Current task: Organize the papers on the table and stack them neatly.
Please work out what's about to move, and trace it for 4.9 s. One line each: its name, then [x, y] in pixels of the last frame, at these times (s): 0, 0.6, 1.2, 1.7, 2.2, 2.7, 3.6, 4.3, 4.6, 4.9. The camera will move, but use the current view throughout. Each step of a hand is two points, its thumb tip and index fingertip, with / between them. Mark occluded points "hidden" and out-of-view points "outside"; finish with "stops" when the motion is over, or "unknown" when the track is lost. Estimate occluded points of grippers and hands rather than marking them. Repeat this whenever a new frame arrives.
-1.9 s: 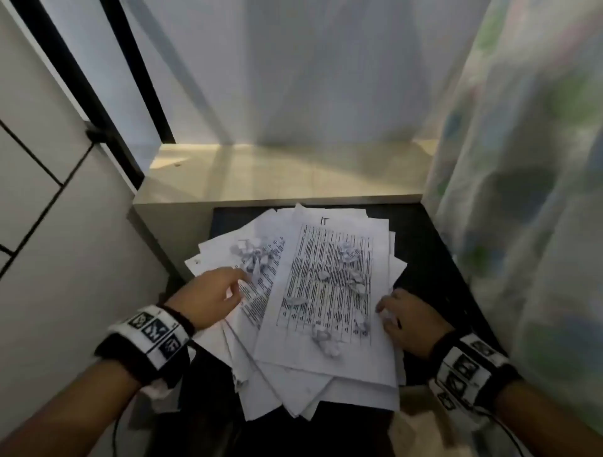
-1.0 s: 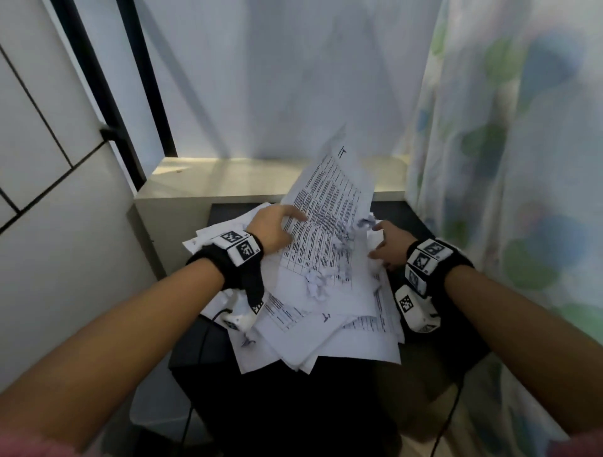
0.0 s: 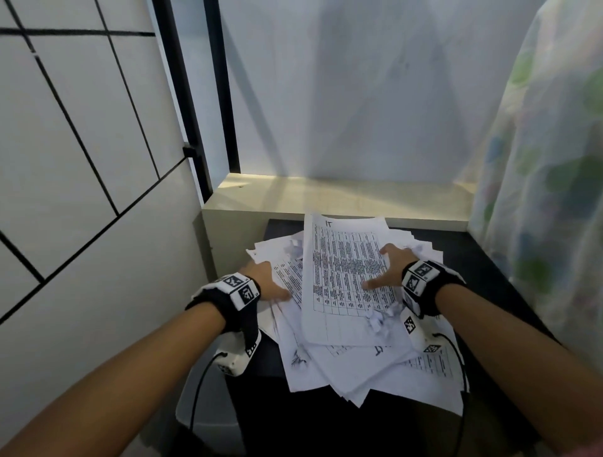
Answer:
stack of printed papers: [347, 278] [336, 293] [339, 274] [370, 198] [395, 156] [391, 173] [389, 160] [363, 198] [379, 174] [409, 168]
left hand: [290, 292]/[273, 276] [301, 271]/[290, 276] [303, 251]/[306, 227] [322, 199]/[327, 168] [362, 141]/[361, 142] [356, 122]/[348, 128] [358, 134]/[346, 135] [327, 190]/[288, 145] [336, 164]/[304, 128] [332, 265]/[311, 253]
right hand: [359, 289]/[381, 254] [354, 295]/[358, 254] [361, 288]/[362, 239] [390, 199]/[416, 187] [432, 158]/[454, 140] [441, 168]/[490, 129] [416, 154]/[432, 139] [392, 195]/[410, 180] [405, 177]/[423, 168] [444, 171]/[444, 177]

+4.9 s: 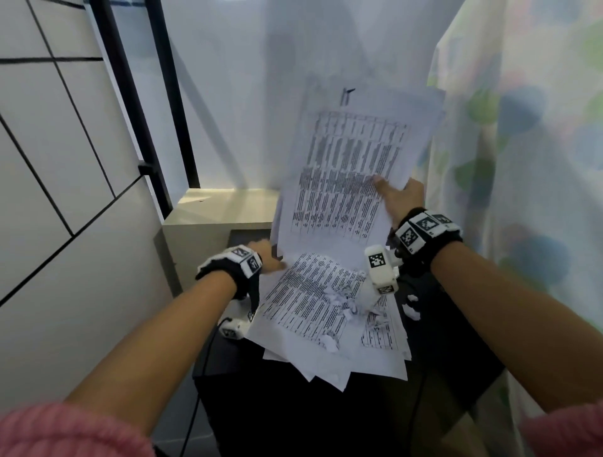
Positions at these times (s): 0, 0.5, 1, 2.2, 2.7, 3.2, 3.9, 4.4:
stack of printed papers: [347, 174] [380, 174] [368, 164] [333, 143] [306, 191] [302, 180] [316, 151] [313, 181]
left hand: [291, 266]/[272, 257] [286, 291]/[273, 276] [280, 217]/[273, 206] [297, 162]/[275, 144] [283, 179]/[270, 170] [279, 167]/[262, 165] [265, 148]/[237, 107] [268, 170]/[256, 154]
right hand: [374, 175]/[375, 180] [409, 172]/[413, 172] [399, 163]/[415, 169] [360, 147]/[366, 152] [325, 176]/[347, 175] [328, 174]/[336, 169] [348, 152]/[360, 142] [349, 167]/[361, 161]

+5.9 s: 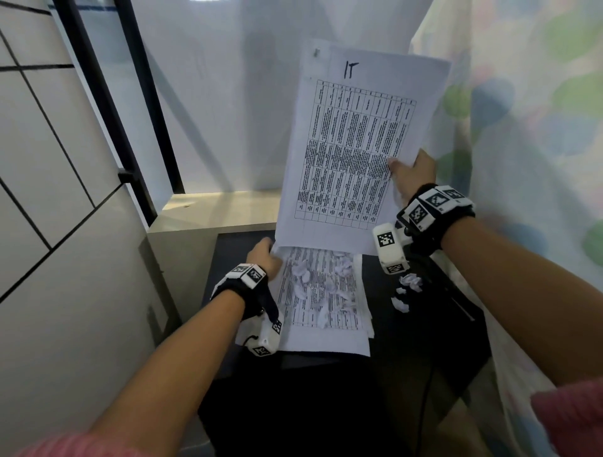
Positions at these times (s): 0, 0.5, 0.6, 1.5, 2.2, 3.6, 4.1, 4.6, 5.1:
stack of printed papers: [353, 155] [350, 153] [344, 155] [302, 152] [274, 200] [263, 199] [263, 213] [259, 215] [258, 204]
left hand: [276, 259]/[276, 256] [251, 215]/[245, 200] [248, 212]/[244, 198] [259, 157]/[219, 135] [232, 180]/[213, 159] [212, 172]/[200, 157] [234, 196]/[213, 180] [231, 188]/[224, 189] [219, 185]/[212, 168]
right hand: [392, 156]/[397, 148] [397, 147]/[403, 137] [392, 151]/[398, 142] [337, 148]/[343, 156] [306, 176]/[314, 165] [304, 171]/[307, 158] [263, 105]/outside [224, 157]/[197, 82] [291, 183]/[298, 176]

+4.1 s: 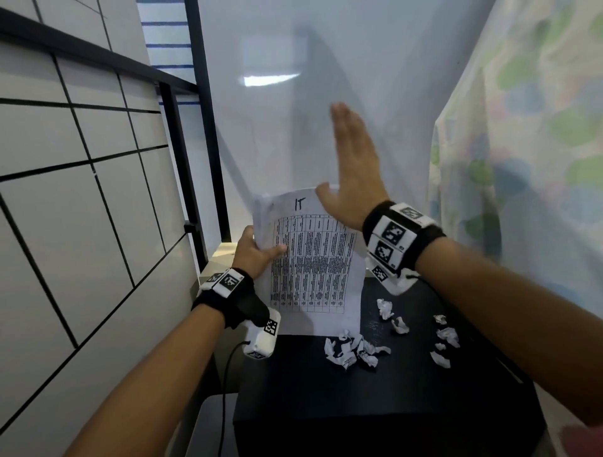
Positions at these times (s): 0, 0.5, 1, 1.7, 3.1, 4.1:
left hand: [288, 248]/[270, 234] [286, 242]/[279, 242] [276, 239]/[270, 225] [262, 236]/[252, 213] [263, 213]/[262, 206] [267, 237]/[257, 228]
right hand: [323, 182]/[339, 108] [288, 218]/[272, 164] [336, 239]/[341, 232] [347, 248]/[347, 241] [346, 246]/[345, 240] [345, 271]/[347, 252]

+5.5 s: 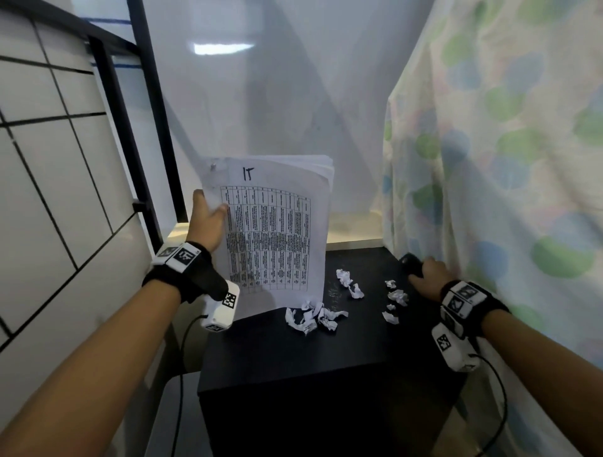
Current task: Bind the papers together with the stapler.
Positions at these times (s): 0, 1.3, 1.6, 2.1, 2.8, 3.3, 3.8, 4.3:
stack of printed papers: [269, 236] [276, 246] [275, 245] [279, 249] [279, 255] [270, 265] [265, 272] [267, 247]
black stapler: [416, 269] [237, 123] [252, 117] [223, 124] [222, 122] [230, 129] [242, 125] [362, 156]
left hand: [222, 201]/[216, 188] [230, 211]/[225, 198] [229, 208]/[222, 198] [234, 211]/[231, 200] [245, 214]/[243, 201] [239, 215]/[236, 209] [242, 208]/[241, 204] [227, 194]/[233, 182]
right hand: [409, 275]/[425, 269] [213, 113]/[236, 100] [234, 110]/[253, 103] [204, 111]/[217, 128] [205, 107]/[219, 132] [216, 124]/[228, 141] [228, 126]/[238, 141] [356, 142]/[356, 141]

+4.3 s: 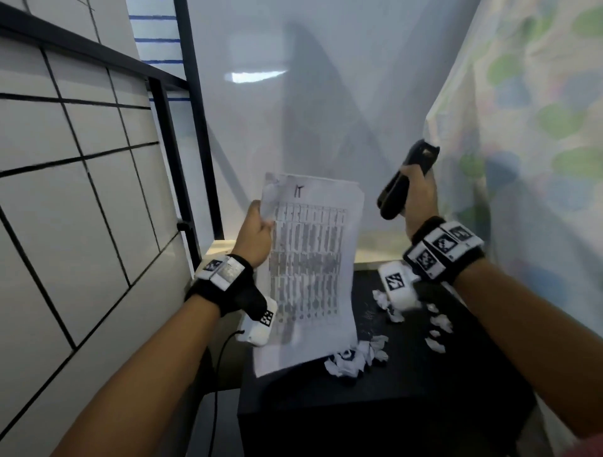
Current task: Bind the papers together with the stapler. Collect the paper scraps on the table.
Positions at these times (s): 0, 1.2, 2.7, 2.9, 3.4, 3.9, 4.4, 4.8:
stack of printed papers: [306, 269] [303, 251] [297, 322] [298, 330] stops
black stapler: [407, 179] [506, 357] [506, 357] [506, 357] hidden hidden hidden hidden
crumpled paper scraps: [360, 356] [360, 356] [360, 356] [360, 356] [413, 339] [420, 323] [423, 329] [412, 315]
left hand: [269, 216]/[274, 204] [249, 198]/[247, 177] [257, 328]/[257, 309] [257, 336]/[257, 317] [302, 313]/[305, 295] [360, 319]/[361, 300] [366, 315]/[365, 306] [369, 322]/[373, 324]
right hand: [400, 165]/[398, 163] [343, 299]/[356, 272] [340, 335]/[346, 342] [341, 346]/[356, 358] [410, 343]/[406, 340] [392, 344]/[384, 332] [411, 302]/[403, 301] [382, 319]/[377, 313]

